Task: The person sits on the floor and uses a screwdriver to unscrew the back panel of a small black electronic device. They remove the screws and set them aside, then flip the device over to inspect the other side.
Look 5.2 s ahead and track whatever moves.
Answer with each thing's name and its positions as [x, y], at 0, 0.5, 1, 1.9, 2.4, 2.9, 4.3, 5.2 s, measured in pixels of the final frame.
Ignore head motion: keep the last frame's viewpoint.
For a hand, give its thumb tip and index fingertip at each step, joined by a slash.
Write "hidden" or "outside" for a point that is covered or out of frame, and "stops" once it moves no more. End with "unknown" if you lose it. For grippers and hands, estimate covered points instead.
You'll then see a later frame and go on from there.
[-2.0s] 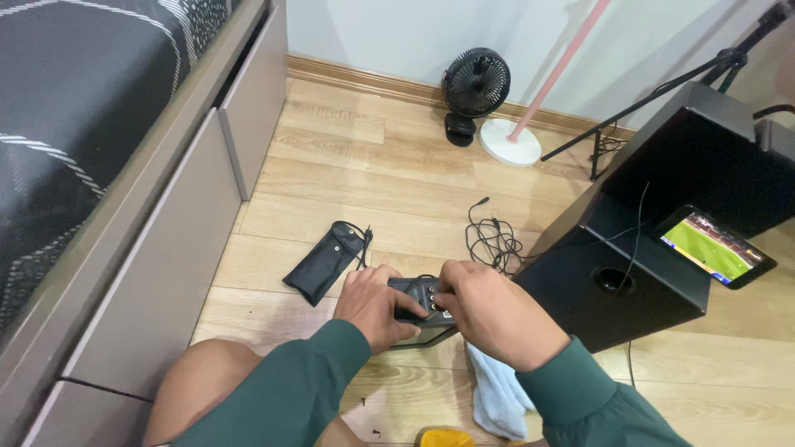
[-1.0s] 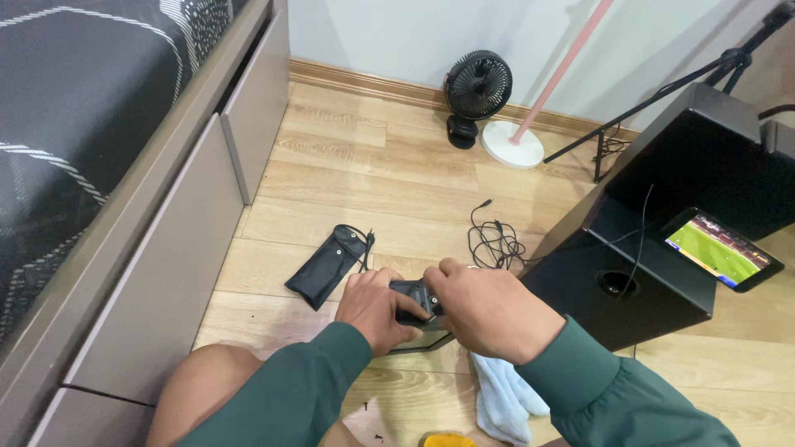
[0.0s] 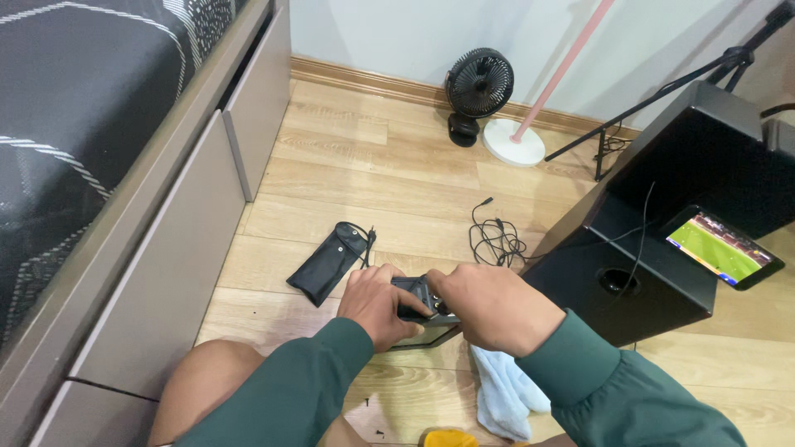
right hand: [464, 317]/[453, 296] [450, 299]/[445, 290] [455, 297]/[449, 284] [470, 308]/[445, 294] [463, 303]/[446, 298] [466, 300]/[446, 295] [461, 302]/[450, 292] [447, 300]/[444, 286]

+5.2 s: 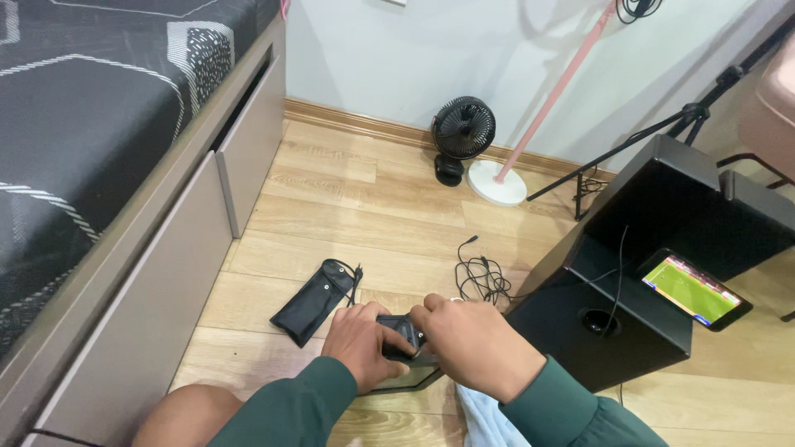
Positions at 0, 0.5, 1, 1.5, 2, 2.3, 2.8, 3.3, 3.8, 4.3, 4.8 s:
right hand: [432, 343]/[429, 330] [430, 347]/[436, 326] [429, 344]/[440, 327] [425, 349]/[441, 329] [424, 344]/[439, 331] [440, 347]/[432, 333] [457, 344]/[435, 333] [443, 345]/[432, 329] [429, 349]/[438, 332] [455, 344]/[435, 335] [449, 345]/[429, 335]

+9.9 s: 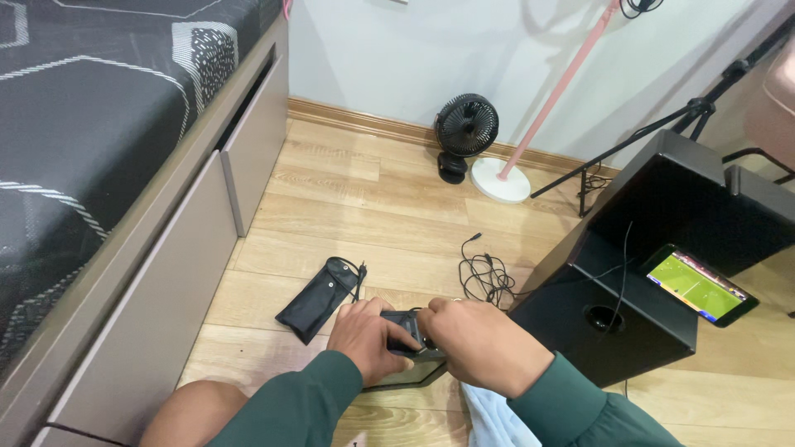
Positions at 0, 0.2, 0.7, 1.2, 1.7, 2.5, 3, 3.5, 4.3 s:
right hand: [460, 341]/[440, 337] [450, 343]/[444, 340] [457, 344]/[438, 342] [451, 344]/[432, 344] [454, 347]/[440, 342] [459, 346]/[438, 345] [457, 352]/[431, 348] [459, 348]/[443, 347] [476, 329]/[461, 332]

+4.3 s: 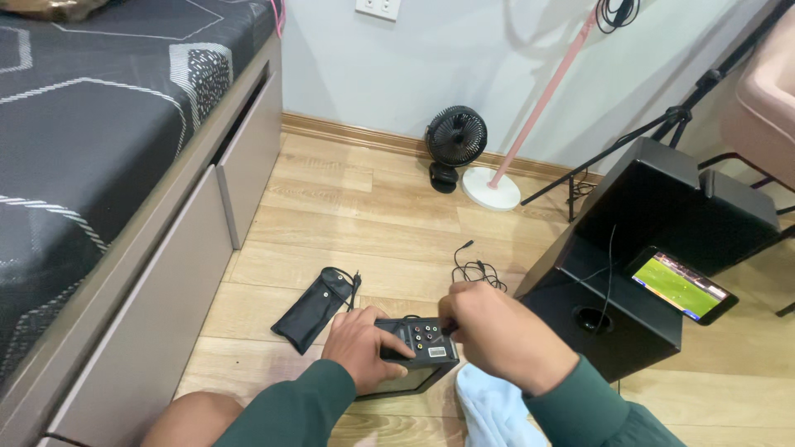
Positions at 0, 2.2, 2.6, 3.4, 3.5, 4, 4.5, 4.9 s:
left hand: [405, 374]/[413, 354] [407, 375]/[407, 327] [408, 375]/[407, 326] [410, 382]/[395, 317] [406, 374]/[397, 319] [390, 386]/[388, 320] [389, 356]/[385, 330] [383, 345]/[385, 334]
right hand: [466, 332]/[451, 336] [407, 423]/[407, 426] [417, 420]/[416, 421] [430, 412]/[430, 415] [422, 419]/[428, 418] [423, 433]/[408, 432] [437, 412]/[440, 411] [439, 406]/[439, 401]

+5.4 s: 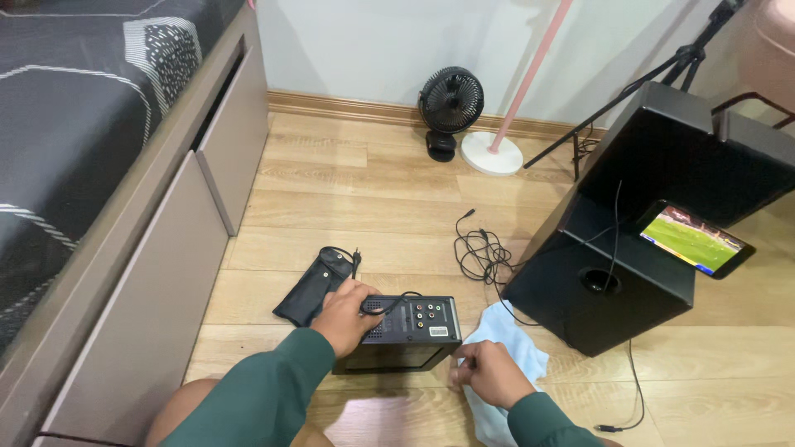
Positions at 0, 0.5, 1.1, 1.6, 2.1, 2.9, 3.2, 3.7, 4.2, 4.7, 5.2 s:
small black electronic device: [397, 330] [398, 332] [396, 329] [394, 325] [392, 316] [389, 310] [392, 313] [397, 320] [398, 324] stops
left hand: [379, 315]/[380, 301] [381, 315]/[381, 302] [366, 356]/[380, 294] [353, 364]/[342, 309] [352, 366]/[341, 310] [370, 335]/[324, 275] [365, 324]/[351, 267] [362, 338]/[402, 300] [381, 344]/[398, 288] [382, 349]/[395, 298] [386, 353]/[395, 301]
right hand: [455, 377]/[453, 369] [457, 372]/[454, 368] [451, 352]/[453, 349] [458, 342]/[442, 294] [455, 329]/[439, 285] [448, 325]/[435, 278] [458, 314]/[448, 294] [421, 295]/[428, 295] [430, 290]/[429, 290] [402, 298]/[411, 297] [403, 307]/[408, 300]

